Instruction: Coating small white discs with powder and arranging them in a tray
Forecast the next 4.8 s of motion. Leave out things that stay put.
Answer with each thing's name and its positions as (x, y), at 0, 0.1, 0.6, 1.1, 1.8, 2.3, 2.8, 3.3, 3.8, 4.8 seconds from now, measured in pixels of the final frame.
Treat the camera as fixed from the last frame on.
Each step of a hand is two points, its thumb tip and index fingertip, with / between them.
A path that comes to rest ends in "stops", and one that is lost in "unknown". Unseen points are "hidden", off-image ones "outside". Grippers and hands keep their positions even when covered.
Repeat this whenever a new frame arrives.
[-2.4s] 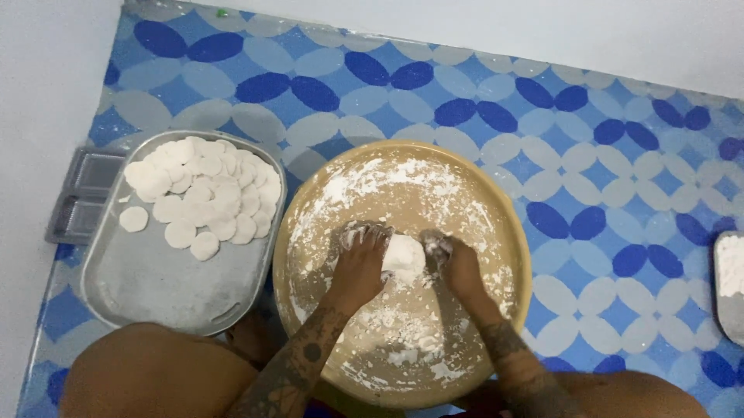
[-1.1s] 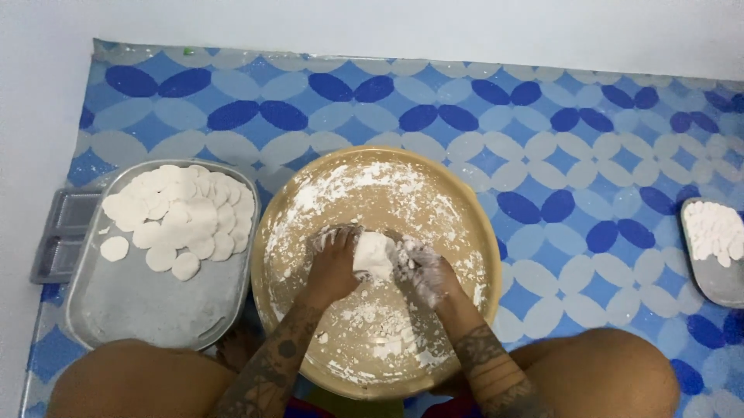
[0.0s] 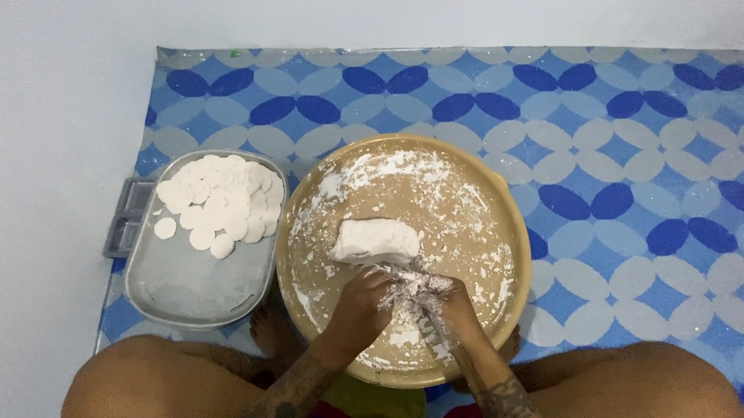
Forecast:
large white dough lump: (375, 240) (375, 240) (375, 240) (375, 240) (367, 246) (366, 246) (366, 247) (366, 245) (356, 249) (356, 249)
small white dough disc: hidden hidden hidden hidden hidden hidden hidden hidden (363, 230) (405, 256)
left hand: (383, 303)/(403, 285) (389, 306)/(395, 274) (379, 291)/(399, 275) (383, 311)/(391, 272) (341, 274)/(328, 252) (342, 272)/(341, 260) (327, 267)/(328, 256) (331, 252)/(334, 247) (363, 222)/(370, 238) (395, 266)/(411, 253)
right hand: (414, 292)/(413, 293) (416, 292)/(413, 289) (428, 281)/(435, 274) (400, 293)/(396, 295) (377, 270)/(403, 239) (382, 272)/(393, 240) (383, 273)/(392, 239) (387, 272)/(399, 240) (415, 260)/(412, 246) (449, 247)/(443, 261)

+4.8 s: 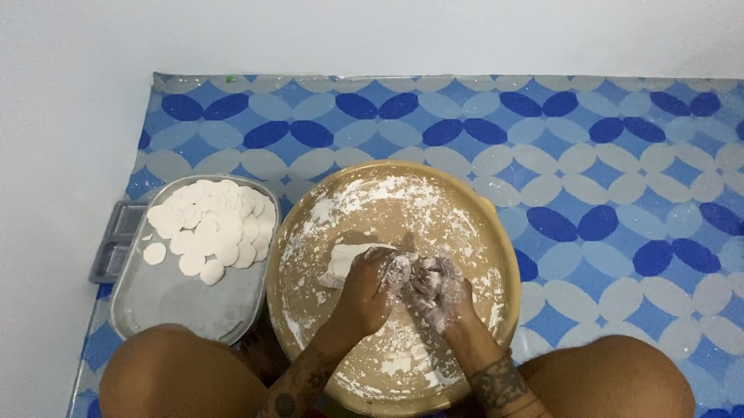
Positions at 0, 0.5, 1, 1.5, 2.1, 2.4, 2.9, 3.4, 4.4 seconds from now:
small white dough disc: (398, 268) (400, 264) (404, 269) (403, 267) (411, 269) (413, 273) (410, 283) (408, 276) (403, 268)
left hand: (388, 278)/(404, 265) (386, 260)/(389, 245) (389, 280)/(395, 261) (391, 283)/(398, 261) (395, 303)/(395, 291) (379, 293)/(402, 256) (394, 300)/(406, 273) (395, 290)/(399, 270) (373, 290)/(364, 271)
right hand: (440, 259)/(435, 273) (424, 271)/(420, 273) (420, 281)/(418, 276) (429, 271)/(420, 276) (404, 292)/(412, 285) (414, 287)/(409, 275) (413, 295)/(412, 291) (426, 275)/(417, 277) (411, 280)/(410, 266)

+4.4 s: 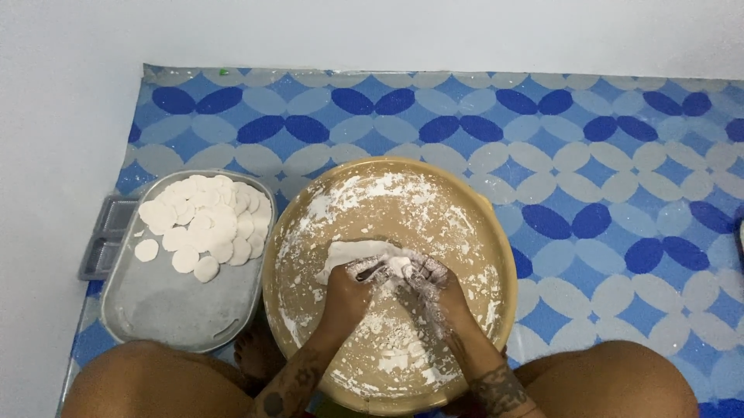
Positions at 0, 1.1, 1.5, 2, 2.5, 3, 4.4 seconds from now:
small white dough disc: (400, 267) (400, 270) (400, 280) (396, 278) (394, 278) (394, 289) (398, 281)
left hand: (369, 289)/(361, 270) (396, 286)/(398, 259) (397, 294)/(397, 274) (396, 301)/(393, 265) (387, 296)/(389, 268) (404, 325)/(400, 269) (390, 294)/(390, 277)
right hand: (408, 280)/(407, 265) (412, 280)/(406, 279) (409, 288)/(403, 283) (402, 291)/(399, 283) (406, 285)/(406, 276) (403, 287)/(396, 291) (402, 291)/(398, 284)

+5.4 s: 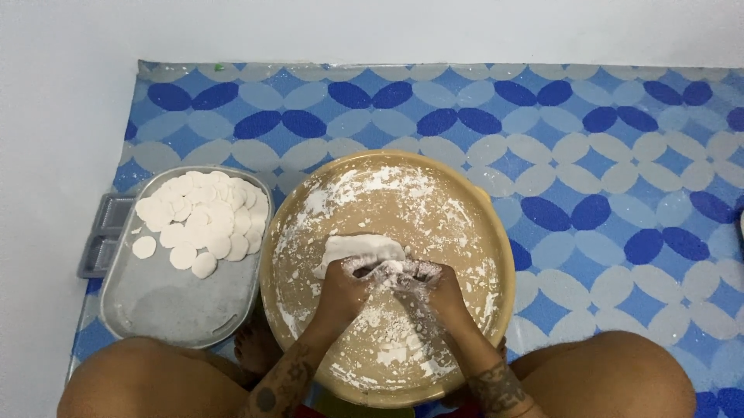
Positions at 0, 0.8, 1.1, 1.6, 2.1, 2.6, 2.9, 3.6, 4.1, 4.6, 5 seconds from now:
small white dough disc: (392, 268) (394, 272) (387, 261) (391, 274) (387, 284) (394, 269) (392, 280) (396, 271) (391, 273) (390, 286) (391, 266)
left hand: (381, 278)/(375, 272) (388, 289)/(382, 269) (378, 273)/(374, 260) (379, 283)/(374, 279) (378, 286)/(375, 282) (363, 270)/(369, 275) (377, 272)/(376, 270) (392, 282)/(379, 255) (380, 280)/(374, 267) (379, 283)/(374, 277) (380, 280)/(374, 263)
right hand: (394, 286)/(398, 272) (399, 284)/(398, 282) (411, 265)/(405, 251) (399, 286)/(400, 271) (398, 289)/(399, 283) (400, 278)/(407, 248) (403, 276)/(402, 271) (405, 276)/(410, 254) (404, 276)/(402, 269) (402, 291)/(398, 282) (408, 284)/(409, 267)

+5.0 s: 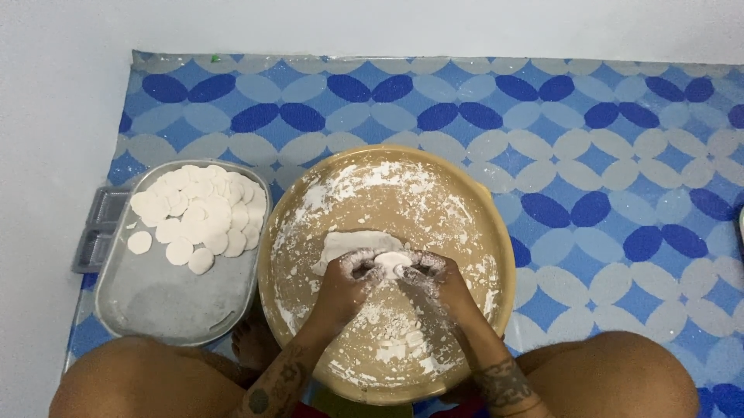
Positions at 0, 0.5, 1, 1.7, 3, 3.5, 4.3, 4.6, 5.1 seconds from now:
small white dough disc: (392, 264) (393, 278) (393, 263) (394, 279) (389, 271) (391, 269) (393, 269) (390, 265) (388, 260)
left hand: (380, 278)/(374, 260) (373, 283)/(368, 278) (390, 274)/(378, 248) (379, 274)/(374, 279) (378, 274)/(373, 270) (371, 275)/(370, 273) (394, 277)/(386, 253) (389, 270)/(378, 245) (382, 269)/(371, 245)
right hand: (408, 282)/(409, 264) (399, 284)/(402, 269) (406, 277)/(412, 245) (403, 278)/(402, 269) (397, 282)/(396, 273) (405, 269)/(403, 265) (404, 278)/(408, 250) (402, 275)/(400, 265) (402, 271)/(403, 255)

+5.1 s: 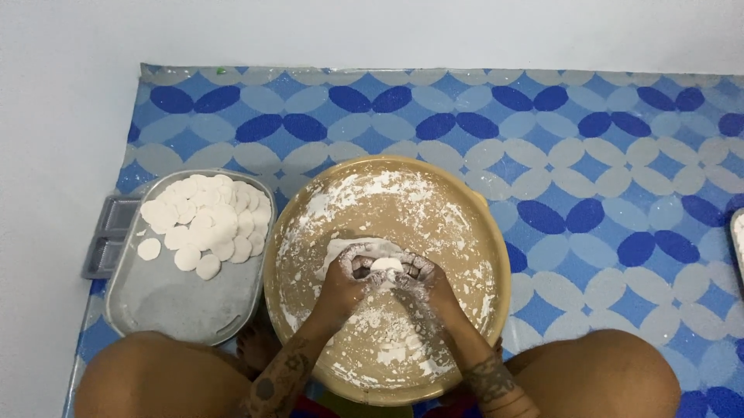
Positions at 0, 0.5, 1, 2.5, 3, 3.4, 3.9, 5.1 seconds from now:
small white dough disc: (386, 268) (395, 278) (379, 274) (237, 264) stops
left hand: (380, 277)/(369, 254) (388, 292)/(375, 262) (377, 285)/(363, 255) (235, 258)/(229, 260) (343, 274)/(328, 241) (342, 248)/(332, 242) (337, 254)/(333, 246) (393, 269)/(386, 245)
right hand: (399, 278)/(400, 263) (401, 290)/(400, 286) (387, 285)/(389, 259) (256, 248)/(259, 237) (372, 274)/(376, 238) (380, 274)/(382, 243) (372, 276)/(381, 245) (442, 257)/(415, 257)

